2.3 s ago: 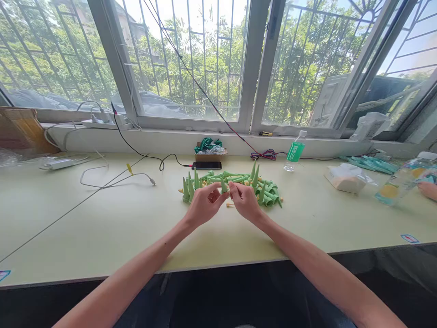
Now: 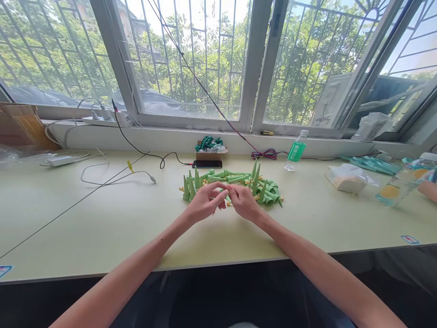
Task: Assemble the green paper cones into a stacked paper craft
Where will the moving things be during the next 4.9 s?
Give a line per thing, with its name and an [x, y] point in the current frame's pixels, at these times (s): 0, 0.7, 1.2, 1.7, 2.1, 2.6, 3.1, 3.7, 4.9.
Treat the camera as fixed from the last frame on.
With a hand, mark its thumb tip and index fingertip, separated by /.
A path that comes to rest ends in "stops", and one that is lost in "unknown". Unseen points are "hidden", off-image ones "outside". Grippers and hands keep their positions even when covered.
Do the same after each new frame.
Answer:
left hand: [229, 192]/[230, 191] [231, 195]/[231, 194] [231, 195]/[230, 196] [233, 196]/[233, 194] [235, 199]/[234, 189] [234, 201]/[233, 189] [234, 203]/[233, 188] [232, 203]/[232, 184] [231, 203]/[231, 187]

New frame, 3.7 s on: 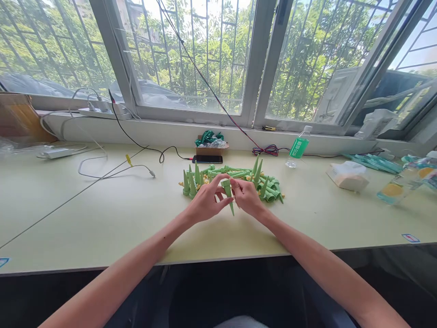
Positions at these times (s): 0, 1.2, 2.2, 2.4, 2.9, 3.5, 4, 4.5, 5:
green paper cone: [229, 193] [227, 193] [224, 194] [224, 192] [226, 191] [227, 189] [227, 187] [228, 185] [228, 182]
left hand: [232, 199]/[232, 180] [231, 199]/[232, 182] [230, 200]/[231, 184] [232, 199]/[230, 182] [235, 199]/[231, 179] [233, 197]/[232, 177] [231, 192]/[230, 179] [229, 193]/[230, 181] [231, 191]/[223, 196]

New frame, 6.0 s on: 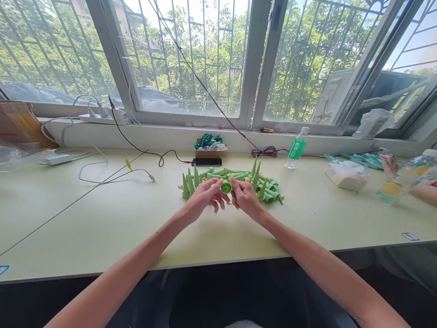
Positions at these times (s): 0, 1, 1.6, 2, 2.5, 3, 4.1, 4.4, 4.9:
left hand: [225, 180]/[226, 188] [229, 188]/[230, 189] [229, 189]/[230, 189] [229, 191]/[231, 191] [230, 190]/[233, 191] [228, 186]/[229, 193] [232, 196]/[228, 187] [232, 195]/[227, 192] [230, 192]/[227, 193]

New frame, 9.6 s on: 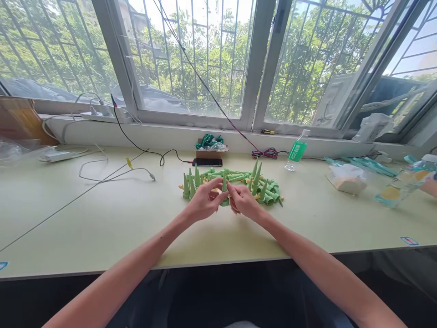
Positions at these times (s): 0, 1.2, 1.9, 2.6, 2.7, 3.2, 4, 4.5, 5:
left hand: [230, 194]/[228, 189] [230, 194]/[233, 184] [229, 194]/[233, 184] [231, 194]/[231, 182] [230, 191]/[229, 181] [232, 194]/[229, 185] [229, 195]/[234, 183] [232, 196]/[231, 184] [231, 194]/[229, 192]

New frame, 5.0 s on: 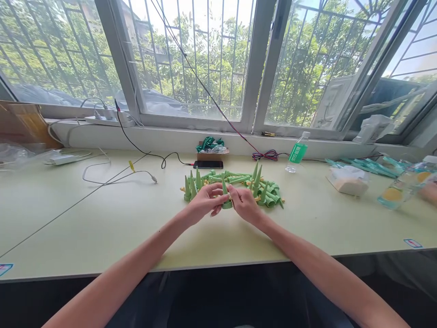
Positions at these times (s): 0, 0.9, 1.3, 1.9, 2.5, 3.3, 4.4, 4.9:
left hand: [232, 196]/[230, 194] [234, 200]/[230, 203] stops

